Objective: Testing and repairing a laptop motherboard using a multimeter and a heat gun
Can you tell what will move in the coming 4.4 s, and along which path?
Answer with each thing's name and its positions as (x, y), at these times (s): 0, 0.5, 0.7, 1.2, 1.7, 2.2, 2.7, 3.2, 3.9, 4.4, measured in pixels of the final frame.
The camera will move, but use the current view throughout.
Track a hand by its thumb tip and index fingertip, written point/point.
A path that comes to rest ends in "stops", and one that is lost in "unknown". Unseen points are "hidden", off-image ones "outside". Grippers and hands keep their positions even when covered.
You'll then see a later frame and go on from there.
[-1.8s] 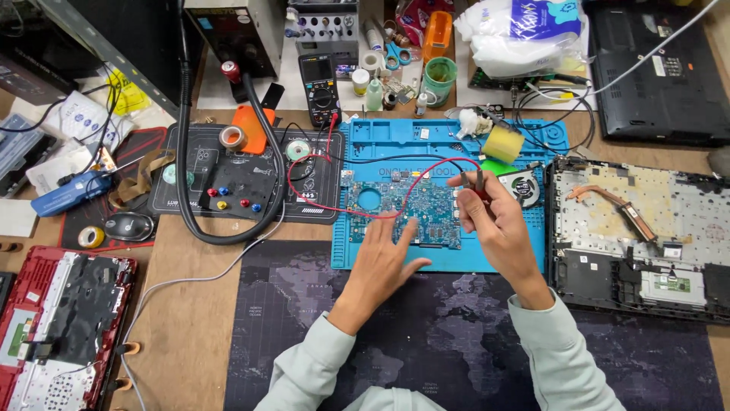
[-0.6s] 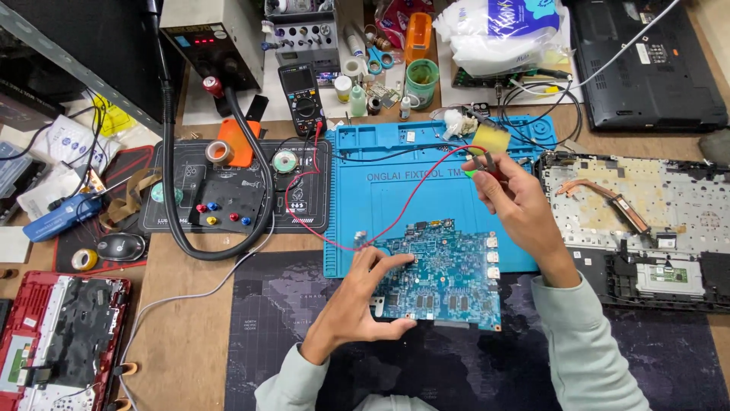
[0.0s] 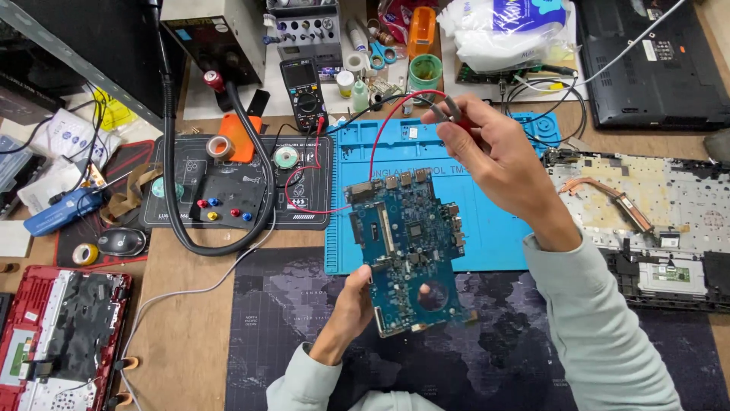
blue laptop motherboard: (408, 251) (416, 218) (407, 202) (407, 203) (398, 204) stops
red and black multimeter probes with leads: (451, 113) (428, 135) (429, 140) (443, 152) (436, 205) (456, 137) (375, 158) (310, 107) (335, 115) (320, 136)
left hand: (369, 269)/(381, 272) (413, 246)/(399, 236) (413, 225)/(389, 223) (413, 234)/(416, 237) (395, 238)/(320, 232) (304, 191)/(312, 197) (262, 158)/(293, 166) (270, 119)/(276, 104) (277, 107)/(271, 96) (283, 164)/(283, 154)
right hand: (440, 128)/(422, 122) (417, 151)/(396, 142) (420, 157)/(401, 151) (436, 166)/(414, 160) (420, 219)/(392, 200) (451, 156)/(437, 126) (385, 175)/(370, 135) (319, 109)/(286, 96) (326, 125)/(327, 95) (309, 165)/(309, 155)

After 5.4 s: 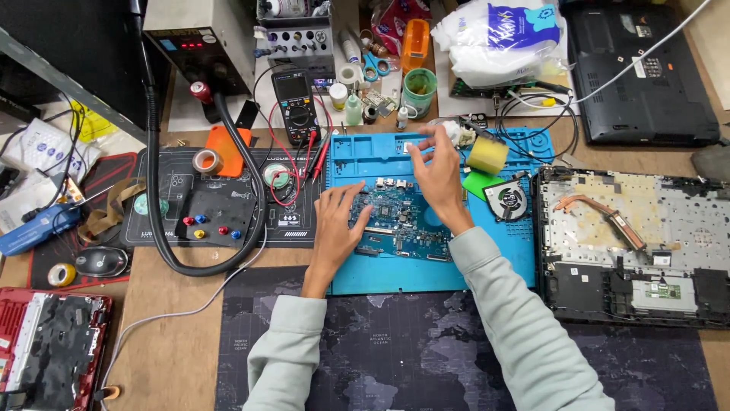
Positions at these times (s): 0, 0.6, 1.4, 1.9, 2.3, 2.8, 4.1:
metal tweezers: hidden hidden hidden hidden hidden (412, 143) (500, 144)
left hand: (369, 205)/(364, 184) (360, 202)/(356, 191) (337, 174)/(344, 168) (342, 175)/(347, 170) (343, 175)/(347, 169) (344, 175)/(349, 175) (351, 178)/(353, 177)
right hand: (411, 145)/(420, 130) (396, 186)/(394, 186) (339, 93)/(327, 74) (315, 48)/(309, 41) (304, 40)/(303, 31) (409, 112)/(392, 107) (482, 138)/(477, 131)

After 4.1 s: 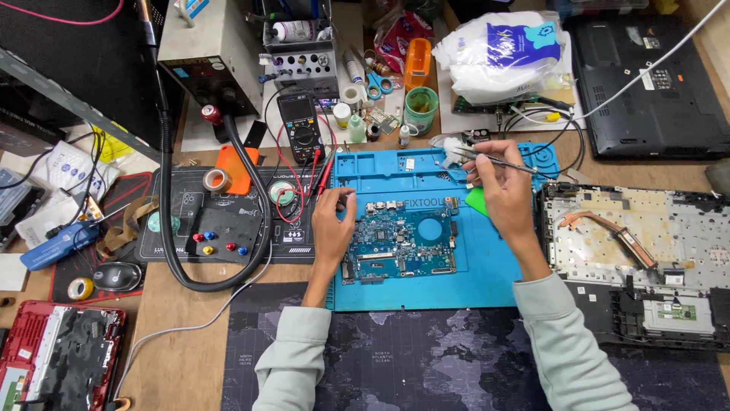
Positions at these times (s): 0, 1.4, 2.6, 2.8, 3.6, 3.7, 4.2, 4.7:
metal tweezers: (497, 161) (465, 199) (479, 234) (463, 274) (410, 281) stops
green flux jar: (420, 108) (422, 104) (372, 232) (359, 238) (365, 243) stops
left hand: (352, 194)/(354, 193) (429, 122)/(410, 98) (388, 250)/(356, 217) (376, 255)/(340, 235) (380, 258)/(353, 248) (380, 257)/(352, 247) unknown
right hand: (480, 156)/(475, 148) (457, 193)/(461, 186) (466, 229)/(462, 214) (453, 280)/(451, 264) (399, 285)/(408, 276) (398, 285)/(407, 276) (405, 287)/(407, 280) (410, 288)/(410, 281)

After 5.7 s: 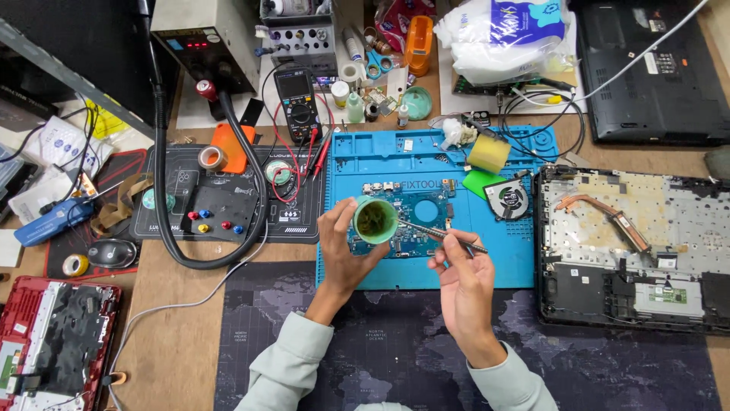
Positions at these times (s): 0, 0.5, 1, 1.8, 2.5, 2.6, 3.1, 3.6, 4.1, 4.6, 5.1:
metal tweezers: (445, 237) (497, 207) (489, 210) (480, 211) (482, 250) stops
green flux jar: (374, 219) (400, 93) (420, 85) (426, 93) stops
left hand: (391, 238)/(356, 207) (420, 114)/(392, 79) (428, 100)/(414, 71) (441, 98)/(417, 66) (409, 242)/(398, 219) (409, 249)/(400, 226) stops
right hand: (450, 240)/(450, 237) (505, 214)/(504, 212) (497, 215)/(498, 214) (487, 217)/(488, 214) (477, 250)/(479, 250) stops

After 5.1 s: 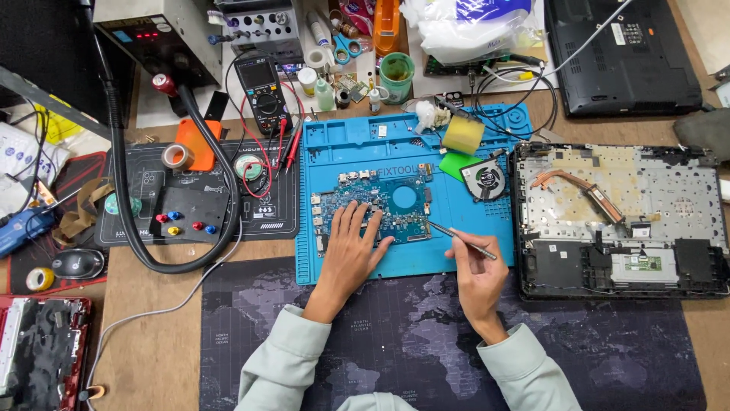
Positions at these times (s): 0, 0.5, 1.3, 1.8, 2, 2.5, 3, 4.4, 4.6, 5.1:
metal tweezers: (462, 240) (430, 240) (428, 241) stops
right hand: (457, 238)/(458, 236) (440, 262)/(425, 262) (443, 265)/(424, 264) (445, 263)/(424, 265) (447, 262)/(424, 266) (444, 263)/(422, 264) (445, 263)/(422, 266) (437, 272)/(420, 269) stops

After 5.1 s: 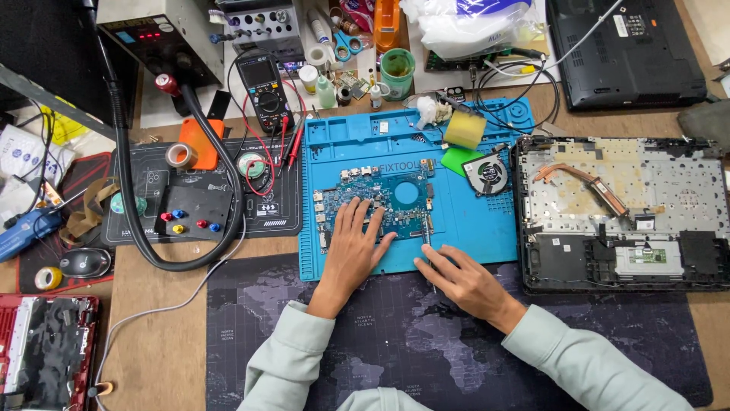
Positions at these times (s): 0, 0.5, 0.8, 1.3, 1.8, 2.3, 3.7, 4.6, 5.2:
metal tweezers: (429, 242) (430, 242) (429, 243) (430, 243) (430, 243) (459, 236) (459, 201) (462, 197) (408, 244)
crumpled stained tissue: (435, 111) (435, 111) (435, 111) (435, 111) (435, 111) (435, 111) (435, 111) (442, 105) (391, 219)
left hand: (395, 234)/(383, 210) (396, 234)/(382, 211) (396, 234)/(382, 211) (400, 239)/(384, 212) (398, 238)/(380, 216) (391, 238)/(373, 226) (430, 138)/(428, 128) (438, 104)/(438, 100) (379, 219)/(377, 212)
right hand: (435, 266)/(418, 262) (437, 264)/(419, 261) (437, 264)/(417, 262) (438, 262)/(416, 261) (439, 263)/(415, 263) (455, 240)/(451, 233) (459, 208)/(458, 195) (462, 208)/(460, 199) (413, 253)/(405, 246)

